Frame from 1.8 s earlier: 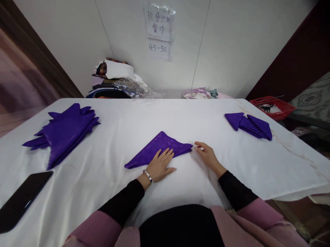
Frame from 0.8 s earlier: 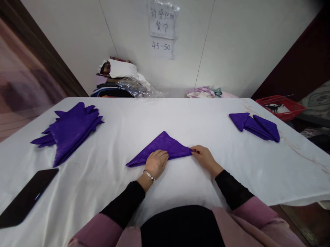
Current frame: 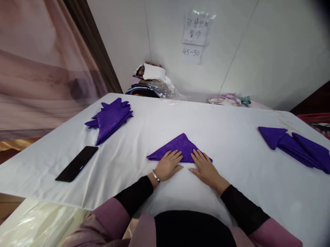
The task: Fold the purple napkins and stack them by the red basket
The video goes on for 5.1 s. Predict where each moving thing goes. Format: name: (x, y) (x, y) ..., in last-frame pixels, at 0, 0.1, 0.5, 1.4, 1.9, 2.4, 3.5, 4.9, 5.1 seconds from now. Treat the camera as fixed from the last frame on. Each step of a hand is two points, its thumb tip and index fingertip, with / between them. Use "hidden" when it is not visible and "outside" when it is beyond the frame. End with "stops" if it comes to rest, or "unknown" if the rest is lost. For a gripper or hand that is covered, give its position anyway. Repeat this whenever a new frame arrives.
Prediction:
purple cloth napkin: (181, 150) (181, 150) (180, 150) (180, 153) (183, 151) (179, 154) (178, 154) (193, 165) (191, 164)
left hand: (182, 166)/(184, 157) (179, 168)/(179, 155) (161, 159)/(160, 150) (163, 160)/(162, 152) (171, 153)/(174, 150) (164, 160)/(164, 163) (181, 173)/(178, 158) (175, 159)/(176, 157) (173, 156)/(175, 153)
right hand: (190, 170)/(190, 154) (190, 169)/(190, 154) (192, 170)/(192, 155) (183, 172)/(180, 158) (186, 165)/(180, 156) (182, 170)/(178, 160) (205, 167)/(203, 154) (219, 154)/(208, 147) (210, 153)/(203, 147)

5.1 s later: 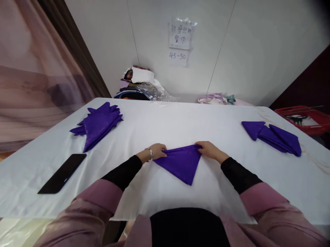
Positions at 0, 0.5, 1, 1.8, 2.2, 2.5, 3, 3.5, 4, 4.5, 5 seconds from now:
purple cloth napkin: (183, 161) (182, 162) (182, 161) (184, 162) (183, 160) (183, 160) (183, 160) (192, 161) (193, 161) (190, 159) (189, 157)
left hand: (165, 156)/(167, 152) (167, 157)/(168, 154) (166, 152)/(164, 154) (168, 150)/(168, 152) (168, 150)/(168, 152) (167, 150)/(167, 152) (169, 149)/(169, 151) (192, 175)/(191, 164) (209, 199)/(211, 176) (202, 191)/(200, 184) (195, 188)/(192, 183)
right hand: (201, 149)/(194, 145) (191, 152)/(187, 149) (192, 148)/(191, 150) (193, 148)/(192, 149) (195, 147)/(193, 146) (196, 147)/(195, 146) (200, 149)/(200, 148) (215, 163)/(212, 157) (220, 175)/(214, 173) (206, 166)/(199, 163) (188, 148)/(189, 149)

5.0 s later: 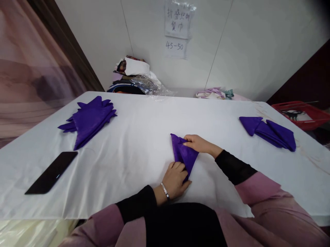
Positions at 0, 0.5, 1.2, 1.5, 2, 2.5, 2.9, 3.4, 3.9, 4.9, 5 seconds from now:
purple cloth napkin: (186, 154) (182, 153) (181, 156) (181, 157) (180, 156) (179, 155) (180, 155) (187, 160) (188, 156) (189, 161) (190, 160)
left hand: (191, 184)/(187, 179) (186, 179)/(179, 178) (170, 143)/(169, 138) (173, 137)/(173, 135) (172, 134)/(171, 137) (174, 134)/(172, 136) (173, 136)/(173, 136) (170, 148)/(172, 146) (168, 150)/(168, 149) stops
right hand: (184, 144)/(186, 146) (176, 138)/(175, 135) (175, 136)/(175, 140) (175, 136)/(175, 140) (176, 138)/(178, 140) (180, 141)/(182, 142) (186, 146)/(189, 146) (190, 149)/(193, 148) (193, 146)/(190, 136) (192, 148)/(196, 149) (192, 148)/(195, 147)

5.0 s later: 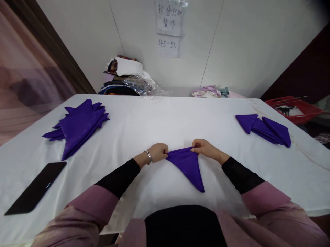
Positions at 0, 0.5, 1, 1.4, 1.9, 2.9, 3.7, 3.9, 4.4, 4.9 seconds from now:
purple cloth napkin: (189, 163) (180, 129) (179, 154) (179, 154) (180, 156) (180, 159) stops
left hand: (166, 156)/(165, 155) (164, 133)/(168, 131) (159, 155)/(164, 155) (165, 155)/(162, 157) (167, 155)/(167, 157) (166, 155)/(167, 157) unknown
right hand: (191, 151)/(193, 149) (194, 136)/(188, 131) (186, 169)/(177, 166) (185, 175)/(177, 170) (196, 144)/(193, 139) (195, 152)/(192, 151) (196, 153)/(189, 147) (198, 153)/(191, 148) (204, 150)/(200, 145) (199, 154)/(196, 150)

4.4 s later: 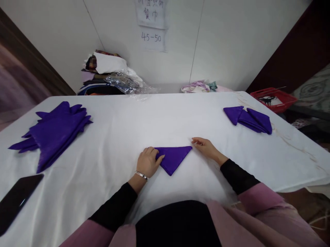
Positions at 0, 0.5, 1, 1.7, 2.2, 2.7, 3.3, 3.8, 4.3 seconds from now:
purple cloth napkin: (172, 158) (171, 158) (168, 159) (168, 159) (169, 159) (169, 159) (170, 160) (171, 161) (173, 169)
left hand: (163, 155)/(159, 154) (163, 155)/(160, 154) (161, 155)/(160, 155) (145, 150)/(148, 146) (148, 153)/(153, 150) (147, 150)/(152, 150) (166, 168)/(165, 152) (162, 158)/(163, 151) (161, 167)/(162, 164)
right hand: (195, 145)/(191, 140) (190, 149)/(187, 146) (175, 161)/(170, 151) (167, 175)/(162, 162) (167, 176)/(162, 163) (167, 176)/(162, 164) (167, 177)/(162, 165) (166, 180)/(161, 166) (175, 191)/(166, 180)

